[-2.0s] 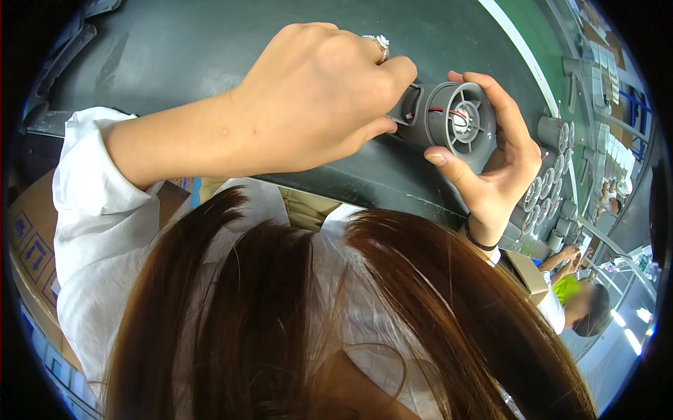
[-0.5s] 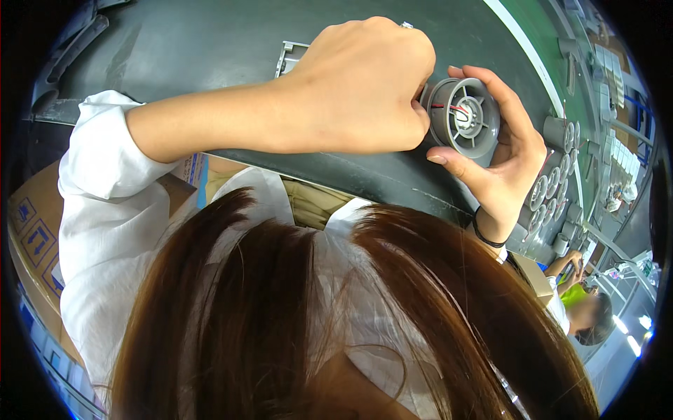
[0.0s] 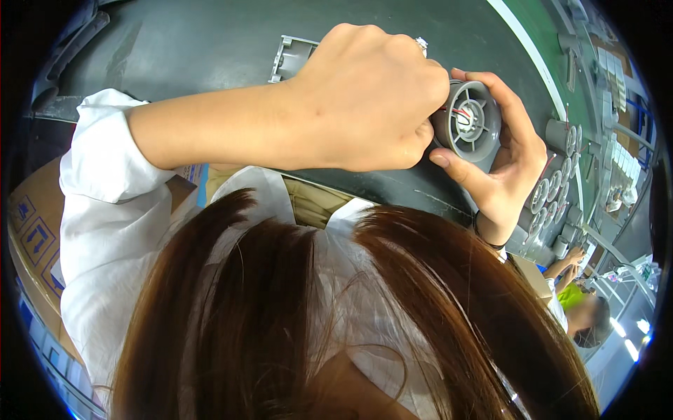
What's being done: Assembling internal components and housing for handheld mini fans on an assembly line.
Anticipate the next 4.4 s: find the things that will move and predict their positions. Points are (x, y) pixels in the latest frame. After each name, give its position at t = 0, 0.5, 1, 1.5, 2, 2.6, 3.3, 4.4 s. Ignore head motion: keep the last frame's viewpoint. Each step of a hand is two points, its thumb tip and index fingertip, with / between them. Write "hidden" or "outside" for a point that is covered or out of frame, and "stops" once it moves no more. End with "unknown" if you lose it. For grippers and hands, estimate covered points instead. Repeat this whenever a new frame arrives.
gray fan housing with handle: (300, 61) (418, 115) (418, 121) (418, 118) (415, 116) (406, 115) stops
round gray fan motor with red wire: (464, 120) (463, 121) (464, 121) (462, 122) (460, 123) (451, 126) (451, 128) (448, 131)
left hand: (395, 103)/(394, 92) (391, 98)/(397, 87) (393, 101)/(403, 94) (382, 100)/(394, 92) (376, 98)/(385, 94) (373, 96)/(375, 92) (369, 97)/(374, 92) (361, 98)/(352, 97)

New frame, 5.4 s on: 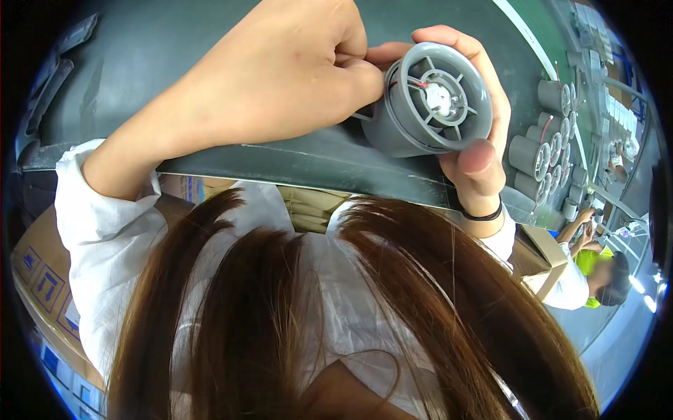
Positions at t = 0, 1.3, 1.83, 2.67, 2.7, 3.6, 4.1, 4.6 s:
gray fan housing with handle: (384, 118) (373, 93) (375, 113) (363, 118) (362, 117) (351, 117) (348, 119) (346, 120)
round gray fan motor with red wire: (437, 99) (418, 98) (420, 110) (409, 111) (407, 110) (406, 106) (404, 106) (402, 116)
left hand: (345, 68)/(327, 65) (339, 92)/(313, 91) (341, 105)/(339, 99) (314, 112)/(329, 103) (312, 113)/(326, 103) (296, 119)/(300, 108) (295, 115)/(294, 112) (297, 114)/(287, 113)
right hand: (531, 170)/(408, 27) (394, 130)/(416, 46) (378, 135)/(416, 65) (382, 144)/(414, 67) (382, 144)/(413, 67) (375, 150)/(400, 74) (382, 149)/(391, 79) (393, 123)/(386, 86)

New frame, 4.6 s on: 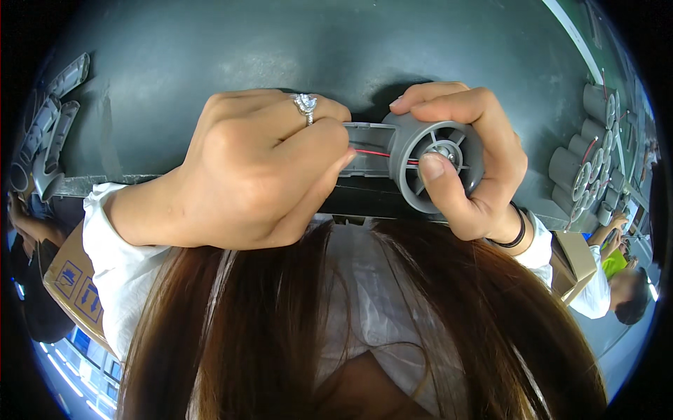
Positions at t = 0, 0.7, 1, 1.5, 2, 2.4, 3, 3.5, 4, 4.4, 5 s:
gray fan housing with handle: (376, 150) (374, 153) (374, 154) (371, 154) (401, 188) hidden hidden hidden hidden hidden hidden
round gray fan motor with red wire: (439, 164) (437, 166) (440, 167) (438, 168) (513, 229) hidden hidden hidden hidden hidden hidden
left hand: (321, 147)/(310, 150) (320, 146)/(317, 150) (320, 147)/(319, 152) (318, 149)/(315, 152) (337, 183)/(301, 156) outside unknown
right hand: (430, 154)/(423, 111) (432, 160)/(421, 112) (428, 164)/(420, 113) (424, 164)/(419, 118) (418, 157)/(421, 126) (471, 92)/(466, 60) (485, 91)/(495, 67) (527, 98)/(534, 76) (562, 106)/(567, 88) (579, 123)/(578, 83) (615, 186)/(580, 95)

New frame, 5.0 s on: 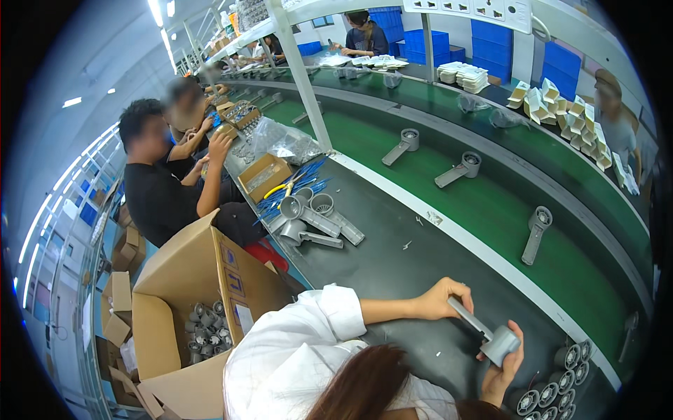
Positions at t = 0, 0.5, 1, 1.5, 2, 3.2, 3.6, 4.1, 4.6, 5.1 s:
gray fan housing with handle: (485, 331) (488, 346) (469, 347) (450, 338) (468, 301) (464, 310) (458, 301) (458, 337) stops
round gray fan motor with red wire: (525, 402) (525, 402) (525, 402) (525, 402) (525, 402) (513, 388) (495, 372) (503, 375) (503, 375) (485, 383)
left hand: (467, 316)/(466, 311) (456, 338)/(471, 335) (448, 336)/(461, 329) (453, 339)/(461, 330) (465, 298)/(467, 315) (463, 284)/(466, 336) (462, 315)/(456, 313) (449, 352)/(450, 324) (449, 327)/(454, 312) (459, 374)/(472, 361)
right hand: (515, 352)/(510, 322) (517, 358)/(512, 330) (479, 368)/(497, 323) (484, 363)/(491, 329) (527, 354)/(547, 338) (506, 391)/(514, 389) (484, 375)/(504, 364) (492, 374)/(514, 363) (491, 375)/(519, 359) (473, 382)/(513, 360)

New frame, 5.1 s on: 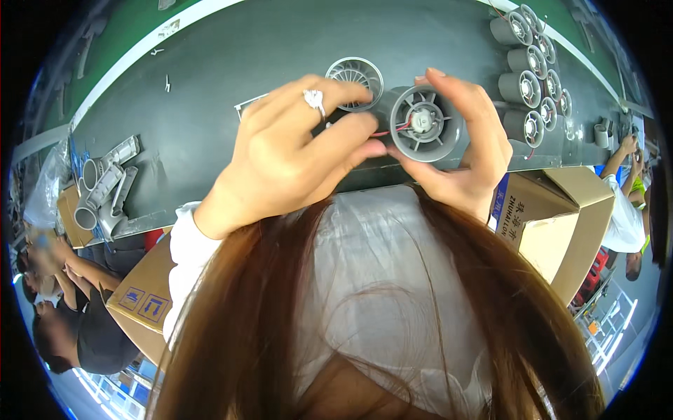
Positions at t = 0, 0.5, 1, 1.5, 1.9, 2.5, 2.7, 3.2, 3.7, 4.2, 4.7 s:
gray fan housing with handle: (331, 88) (331, 88) (331, 88) (331, 88) (331, 88) (331, 88) (331, 88) (321, 96) (323, 94) (324, 100) (324, 100)
round gray fan motor with red wire: (423, 122) (404, 131) (406, 133) (411, 136) (420, 139) (394, 139) (390, 138) (408, 87) (354, 90) (342, 94) (334, 82)
left hand: (366, 148)/(363, 118) (339, 141)/(342, 143) (325, 142)/(332, 158) (326, 142)/(332, 163) (327, 149)/(331, 170) (342, 139)/(324, 168) (344, 135)/(329, 160) (310, 120)/(298, 84) (319, 111)/(313, 88) (330, 106)/(321, 100) (317, 100)/(318, 94)
right hand: (404, 136)/(435, 67) (370, 159)/(406, 116) (364, 162)/(386, 132) (372, 162)/(391, 149) (367, 163)/(391, 135) (368, 155)/(375, 131) (369, 149)/(373, 131) (406, 97)/(402, 81) (375, 94)/(357, 83) (359, 99)/(345, 87) (331, 104)/(343, 78)

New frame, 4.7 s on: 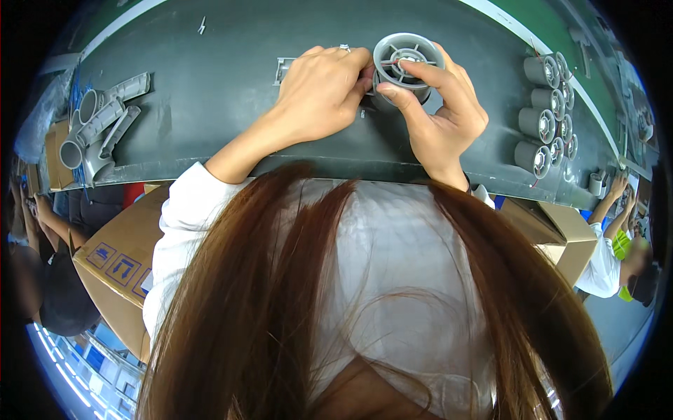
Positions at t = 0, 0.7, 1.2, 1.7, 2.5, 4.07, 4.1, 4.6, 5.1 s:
gray fan housing with handle: (373, 82) (379, 91) (380, 94) (377, 94) (379, 101) (367, 91) (367, 91) (371, 96) (363, 97)
round gray fan motor with red wire: (406, 65) (413, 75) (417, 74) (413, 90) (410, 136) (397, 94) (398, 94) (403, 93) (394, 96)
left hand: (361, 81)/(363, 76) (364, 82)/(362, 72) (368, 87)/(360, 75) (364, 92)/(357, 81) (358, 116)/(351, 104) (353, 96)/(344, 88) (353, 96)/(344, 88) (349, 86)/(343, 80) (336, 90)/(330, 84)
right hand: (380, 88)/(404, 66) (416, 99)/(422, 79) (419, 97)/(425, 77) (410, 118)/(414, 98) (357, 149)/(432, 86) (363, 100)/(392, 57) (364, 100)/(394, 58) (371, 100)/(398, 57) (368, 109)/(393, 59)

